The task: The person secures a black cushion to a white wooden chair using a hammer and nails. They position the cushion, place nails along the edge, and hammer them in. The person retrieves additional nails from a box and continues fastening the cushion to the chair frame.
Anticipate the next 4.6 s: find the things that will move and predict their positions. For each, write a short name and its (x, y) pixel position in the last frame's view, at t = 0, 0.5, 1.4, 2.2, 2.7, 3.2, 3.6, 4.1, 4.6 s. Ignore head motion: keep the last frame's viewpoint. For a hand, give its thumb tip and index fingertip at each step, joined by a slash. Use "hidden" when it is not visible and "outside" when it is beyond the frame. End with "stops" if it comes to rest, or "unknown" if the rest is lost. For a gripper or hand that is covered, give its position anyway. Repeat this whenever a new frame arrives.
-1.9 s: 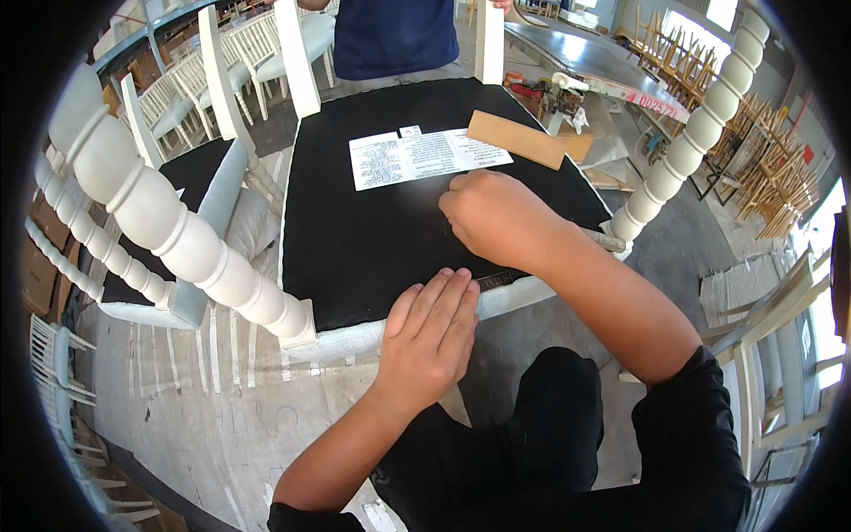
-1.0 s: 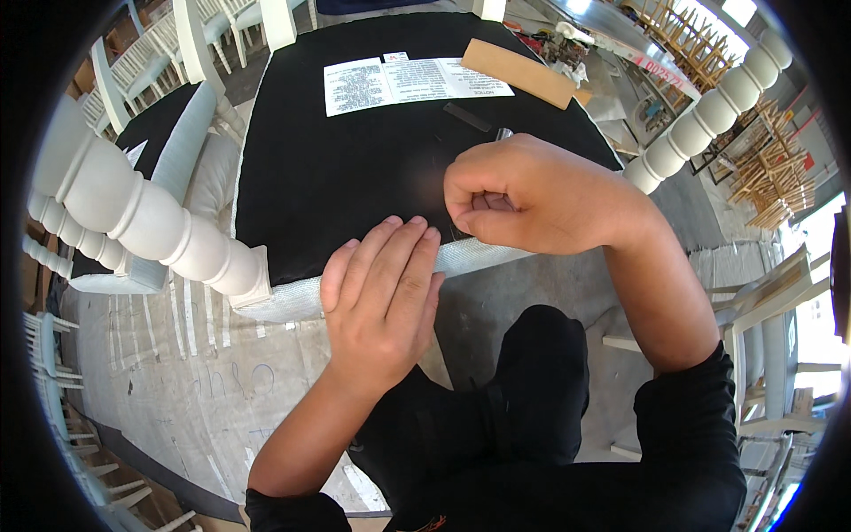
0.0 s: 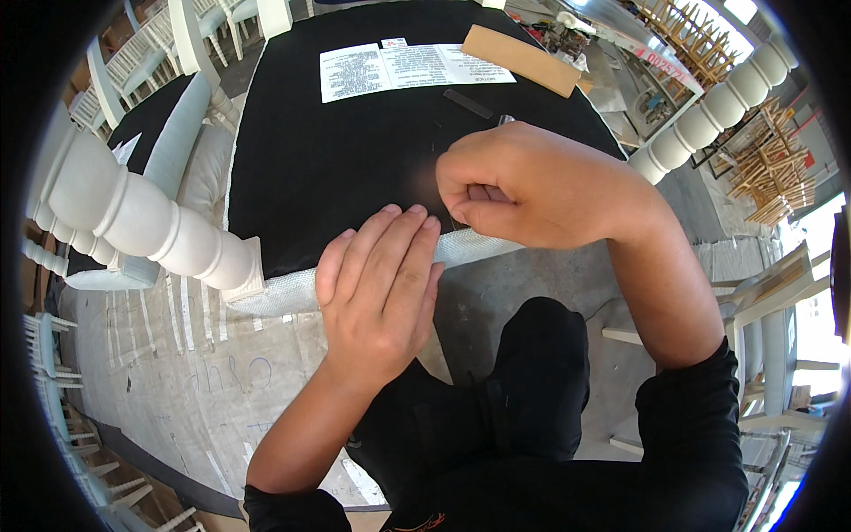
small metal hammer with taped handle: (508, 120) (508, 120) (508, 120) (536, 187) (506, 207) (502, 206) (503, 212) (507, 208) (683, 166)
right hand: (470, 212)/(474, 203) (465, 214)/(471, 202) (558, 113)/(562, 107) (559, 231)/(564, 207) (556, 232)/(546, 197) (554, 232)/(547, 196) (556, 233)/(544, 200) (555, 239)/(546, 200) (594, 241)/(601, 188)

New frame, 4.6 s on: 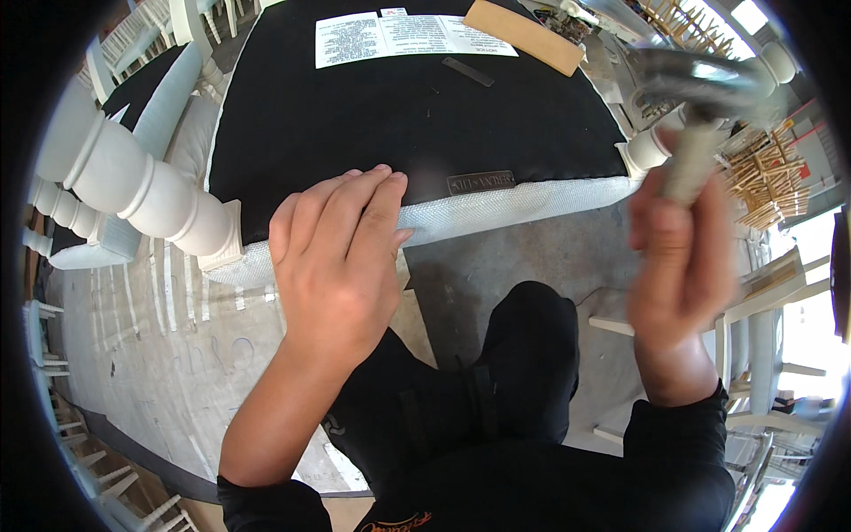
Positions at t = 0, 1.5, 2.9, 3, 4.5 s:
small metal hammer with taped handle: (693, 140) (541, 136) (484, 297) stops
left hand: (396, 231)/(395, 183) (398, 232)/(395, 187) (385, 216)/(420, 160) (386, 216)/(420, 160) (606, 249)/(645, 221)
right hand: (595, 216)/(605, 161) (553, 230)/(550, 193) (455, 315)/(454, 309) (449, 316)/(447, 311) (650, 249)/(638, 255)

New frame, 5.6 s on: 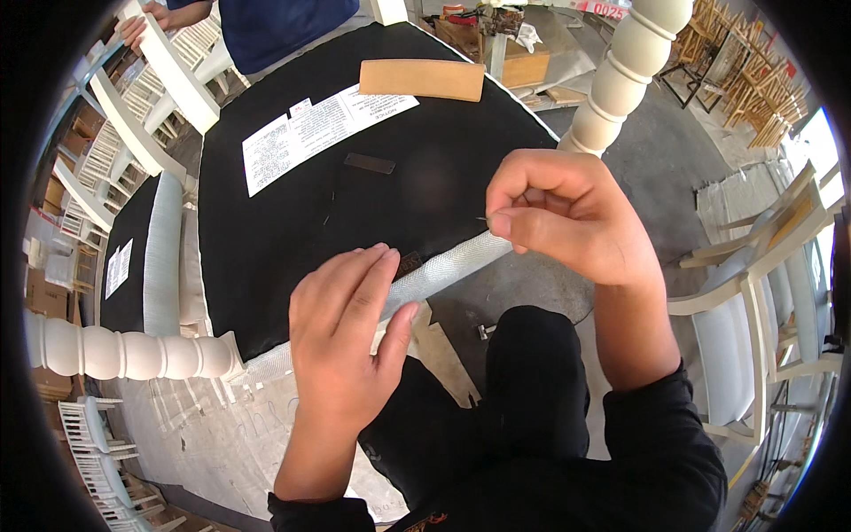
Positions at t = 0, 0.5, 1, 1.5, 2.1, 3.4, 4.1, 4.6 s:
left hand: (402, 302)/(390, 253) (397, 307)/(396, 268) (402, 300)/(399, 262) (398, 303)/(400, 277) (400, 283)/(402, 283) (400, 286)/(400, 276) (369, 309)/(367, 260) (362, 322)/(358, 257)
right hand: (496, 226)/(495, 222) (447, 243)/(449, 241) (434, 239)/(437, 237) (441, 248)/(450, 246) (445, 250)/(449, 244) (441, 249)/(445, 243) (506, 268)/(508, 264) (505, 329)/(501, 313)

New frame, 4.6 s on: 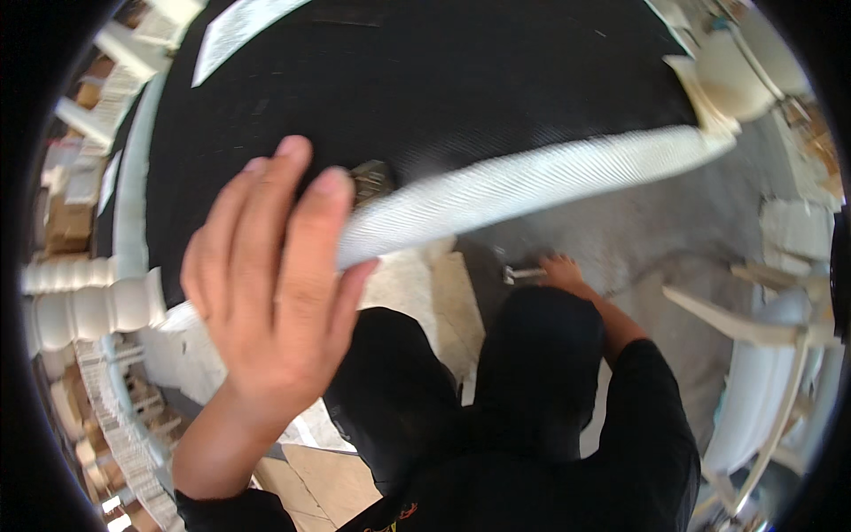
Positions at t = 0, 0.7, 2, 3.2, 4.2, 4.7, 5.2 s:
small metal hammer with taped handle: (528, 274) (665, 261) (515, 143) (556, 114) (530, 82) (689, 12) (756, 36)
left hand: (342, 260)/(322, 167) (366, 225)/(381, 182) (373, 224)/(388, 185) (385, 277)/(338, 182) (340, 235)/(385, 170) (349, 235)/(385, 178) (355, 237)/(386, 184)
right hand: (536, 280)/(535, 261) (667, 286)/(665, 267) (630, 210)/(589, 127) (622, 188)/(614, 109) (648, 206)/(588, 111) (684, 180)/(667, 58) (734, 207)/(734, 71)

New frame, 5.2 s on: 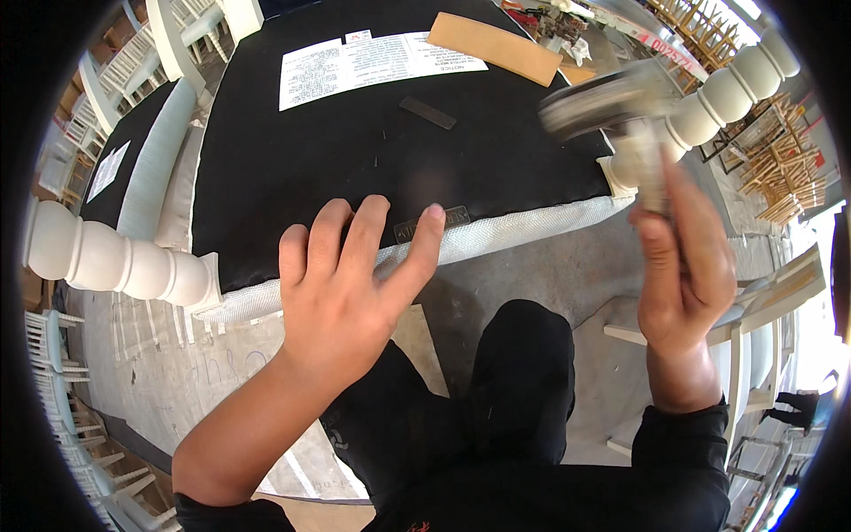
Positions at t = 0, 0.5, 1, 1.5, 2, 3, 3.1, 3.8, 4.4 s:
small metal hammer with taped handle: (636, 144) (585, 150) (607, 154) (385, 99) (440, 103) (535, 295) (531, 297) (487, 313) (484, 321)
small dark metal nameplate: (427, 113) (427, 113) (427, 113) hidden hidden hidden hidden (481, 339) (477, 347)
left hand: (389, 256)/(428, 218) (377, 259)/(428, 218) (367, 261)/(390, 207) (356, 163)/(347, 158) (344, 145)/(340, 139) (348, 152)/(344, 148) (348, 152)/(344, 149) (341, 158)/(332, 151) (335, 155)/(323, 149)
right hand: (634, 225)/(624, 160) (616, 229)/(602, 160) (594, 208)/(609, 179) (428, 132)/(433, 118) (484, 138)/(494, 127) (518, 341)/(523, 330) (515, 342)/(519, 331) (480, 351)/(481, 343) (477, 358)/(480, 349)

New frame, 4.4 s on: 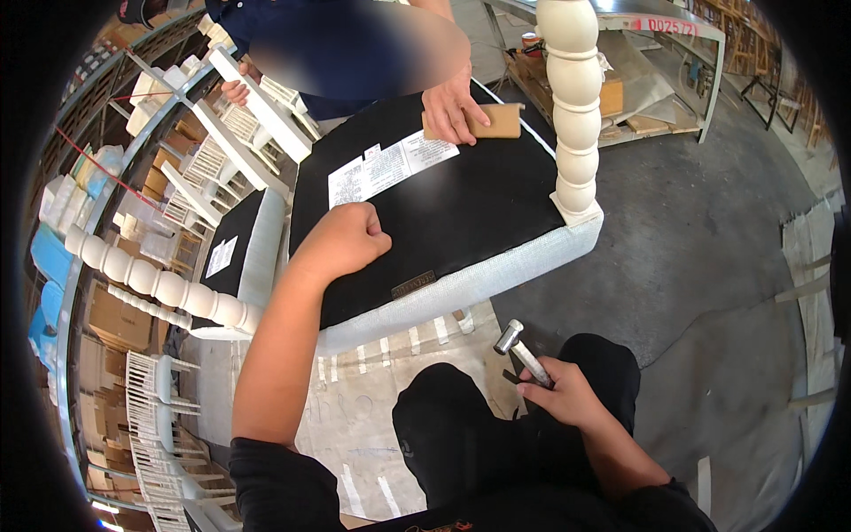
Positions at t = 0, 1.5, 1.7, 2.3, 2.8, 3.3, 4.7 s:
small metal hammer with taped handle: (525, 355) (521, 365) (515, 366) (523, 365) (540, 346) (516, 370) (515, 280)
folded brown cardboard strip: (472, 122) (472, 122) (472, 122) (472, 122) (472, 122) (472, 122) (548, 324)
left hand: (377, 241)/(369, 238) (338, 387)/(334, 388) (327, 390)/(324, 390) (439, 467)/(450, 462) (549, 428)/(550, 428) (477, 342)/(484, 342) (377, 521)/(379, 526)
right hand: (517, 388)/(524, 381) (516, 392)/(523, 387) (513, 394)/(520, 388) (519, 394)/(526, 388) (529, 372)/(536, 372) (509, 392)/(518, 386) (515, 322)/(505, 278)

